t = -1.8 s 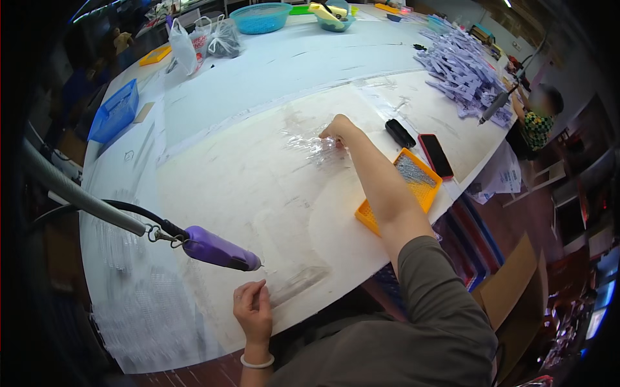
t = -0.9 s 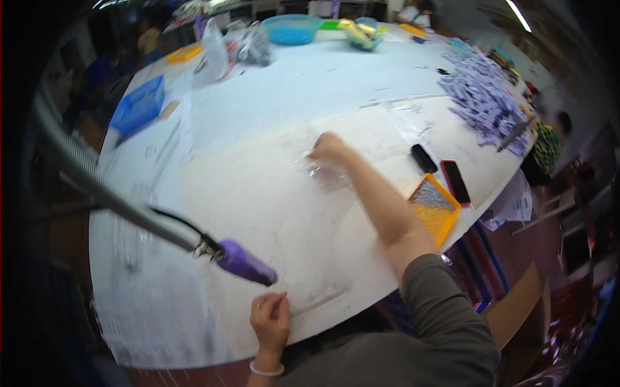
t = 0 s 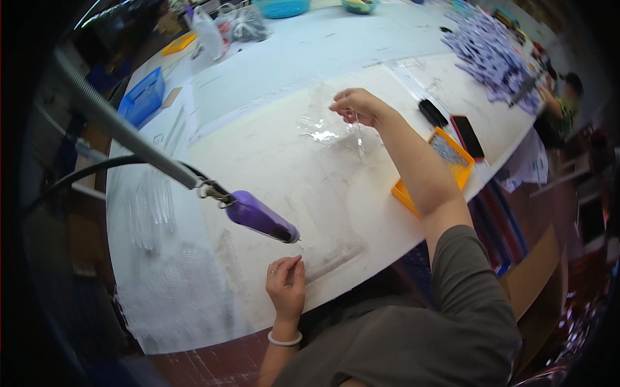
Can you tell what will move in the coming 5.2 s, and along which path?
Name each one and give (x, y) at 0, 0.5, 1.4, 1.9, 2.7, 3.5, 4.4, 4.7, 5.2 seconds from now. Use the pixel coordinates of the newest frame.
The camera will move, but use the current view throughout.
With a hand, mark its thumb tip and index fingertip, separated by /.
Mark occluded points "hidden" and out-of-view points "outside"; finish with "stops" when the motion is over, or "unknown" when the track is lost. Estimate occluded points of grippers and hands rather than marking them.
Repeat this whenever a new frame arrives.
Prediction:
crumpled clear plastic film: (356, 131) (541, 193) hidden hidden hidden hidden hidden hidden hidden
clear plastic film scraps: (318, 131) (318, 131) (318, 131) (318, 131) (329, 128) hidden (334, 143) (313, 141) (349, 135)
left hand: (299, 266)/(298, 261) (289, 258)/(289, 251) outside/(356, 372) unknown
right hand: (329, 111)/(330, 104) (556, 172)/(564, 160) (571, 273)/(576, 274) (416, 146)/(413, 137) (340, 115)/(346, 110) (330, 80)/(332, 81) (319, 145)/(322, 140) (318, 155)/(324, 137) (354, 147)/(355, 134)

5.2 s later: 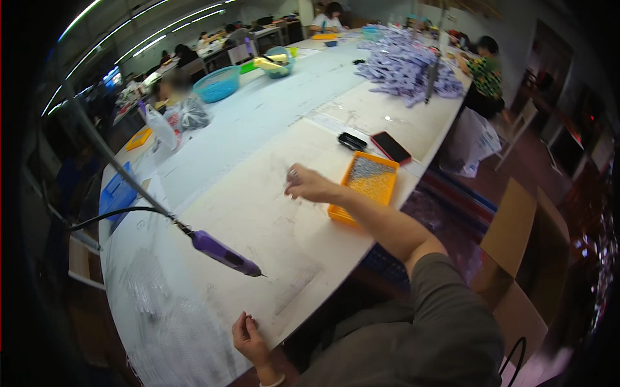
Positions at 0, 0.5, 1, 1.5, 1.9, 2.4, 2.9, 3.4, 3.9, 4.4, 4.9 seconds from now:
orange tray of screws: (366, 188) (366, 188) (366, 188) (370, 193) (377, 201) (381, 199) (377, 241) (375, 278) (385, 255) (363, 253) (369, 250)
clear plastic film scraps: (292, 184) (569, 200) hidden hidden hidden hidden hidden hidden hidden hidden hidden
left hand: (249, 321)/(246, 314) (246, 318)/(241, 310) (254, 322)/(249, 314) (306, 332)/(301, 327) (343, 301)/(340, 291) (361, 286)/(359, 278) (307, 260)/(315, 241) (336, 278)/(332, 261) (357, 262)/(335, 243) (331, 272)/(313, 257) (337, 278)/(318, 261)
right hand: (293, 191)/(292, 181) (561, 197)/(567, 190) (513, 189)/(518, 182) (387, 202)/(386, 200) (393, 213)/(399, 196) (397, 213)/(398, 196) (428, 239)/(419, 219) (413, 224)/(392, 217) (403, 219)/(386, 223) (405, 223)/(393, 217) (404, 218)/(391, 215)

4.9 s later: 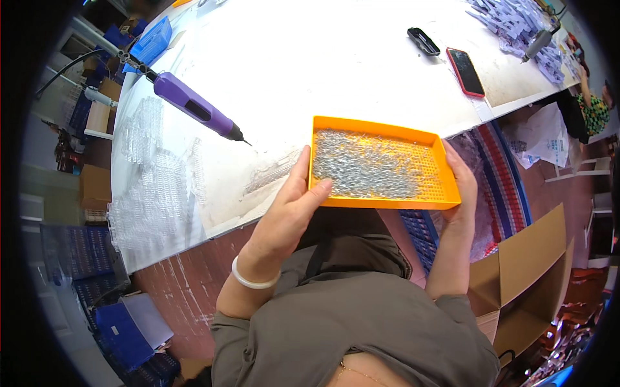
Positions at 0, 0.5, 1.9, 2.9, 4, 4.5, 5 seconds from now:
orange tray of screws: (381, 164) (364, 159) (376, 143) (374, 143) (359, 137) (348, 126) (323, 114)
left hand: (320, 178)/(314, 147) (317, 185)/(305, 147) (318, 165)/(308, 135) (318, 171)/(308, 139) (303, 153)/(291, 135) (304, 153)/(286, 128) (292, 165)/(255, 107)
right hand: (445, 154)/(431, 140) (446, 150)/(436, 136) (455, 132)/(447, 112) (448, 130)/(439, 115) (434, 124)/(424, 112) (423, 116)/(413, 104) (401, 109)/(400, 93)

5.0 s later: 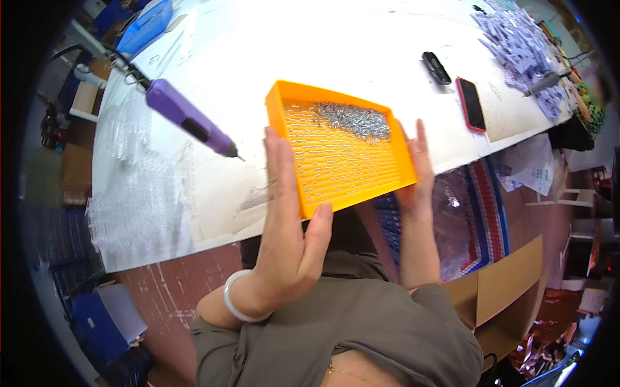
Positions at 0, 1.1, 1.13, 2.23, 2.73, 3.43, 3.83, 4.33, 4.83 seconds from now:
purple electric screwdriver: (190, 118) (190, 118) (190, 118) (190, 118) (245, 108) (378, 153) (377, 148) (362, 171) (357, 182)
orange tray of screws: (341, 147) (368, 140) (368, 141) (362, 138) stops
clear ribbed plastic part: (187, 181) (187, 181) (187, 181) (187, 181) (187, 181) (236, 160) (255, 157) (277, 167) (277, 167)
left hand: (309, 208)/(275, 138) (337, 177)/(316, 140) (336, 177)/(316, 140) (262, 204)/(257, 188) (252, 217)/(238, 199) (238, 176)/(243, 156) (273, 182)/(272, 153) (258, 181)/(228, 147) (160, 188)/(145, 180)
right hand: (413, 143)/(411, 123) (421, 127)/(418, 112) (420, 127)/(415, 113) (237, 145)/(246, 78) (286, 124)/(286, 58) (379, 151)/(394, 123) (377, 143)/(392, 125) (370, 154)/(383, 138) (359, 169)/(371, 152)

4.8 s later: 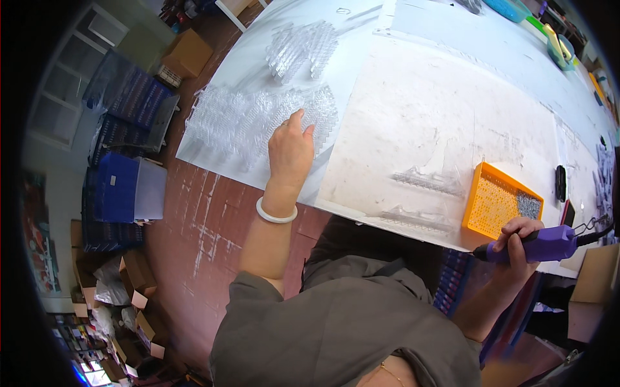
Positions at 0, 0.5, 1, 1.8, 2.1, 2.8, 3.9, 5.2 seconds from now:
purple electric screwdriver: (528, 247) (549, 242) (560, 195) (544, 150) (542, 147) (541, 149) (538, 147) (547, 156)
clear ribbed plastic part: (312, 121) (392, 110) (425, 146) (417, 162) stops
left hand: (313, 129)/(300, 111) (362, 121)/(372, 98) (417, 151)/(430, 138) (429, 192)/(442, 173) (426, 192)/(438, 163) (425, 191)/(438, 165) (423, 196)/(431, 170) (448, 193)/(454, 177)
right hand: (512, 235)/(524, 228) (527, 233)/(540, 226) (540, 185)/(549, 185) (520, 141)/(523, 142) (517, 139)/(520, 139) (511, 139)/(515, 137) (507, 136)/(511, 137) (536, 155)/(548, 153)

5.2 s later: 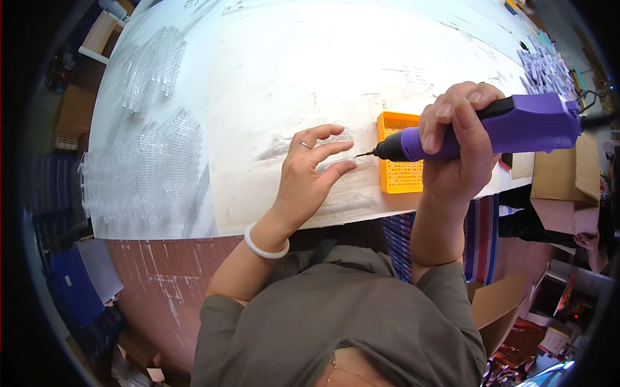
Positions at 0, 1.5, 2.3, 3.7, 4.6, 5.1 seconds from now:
purple electric screwdriver: (484, 129) (397, 75) (377, 63) (451, 91) (448, 84) (363, 70)
left hand: (350, 168)/(351, 146) (335, 170)/(327, 139) (333, 169)/(328, 137) (339, 176)/(328, 138) (343, 178)/(327, 143) (344, 181)/(327, 142)
right hand: (456, 106)/(475, 98) (347, 71)/(353, 64) (326, 72)/(329, 68) (414, 77)/(420, 77) (406, 66)/(414, 65) (306, 76)/(312, 72)

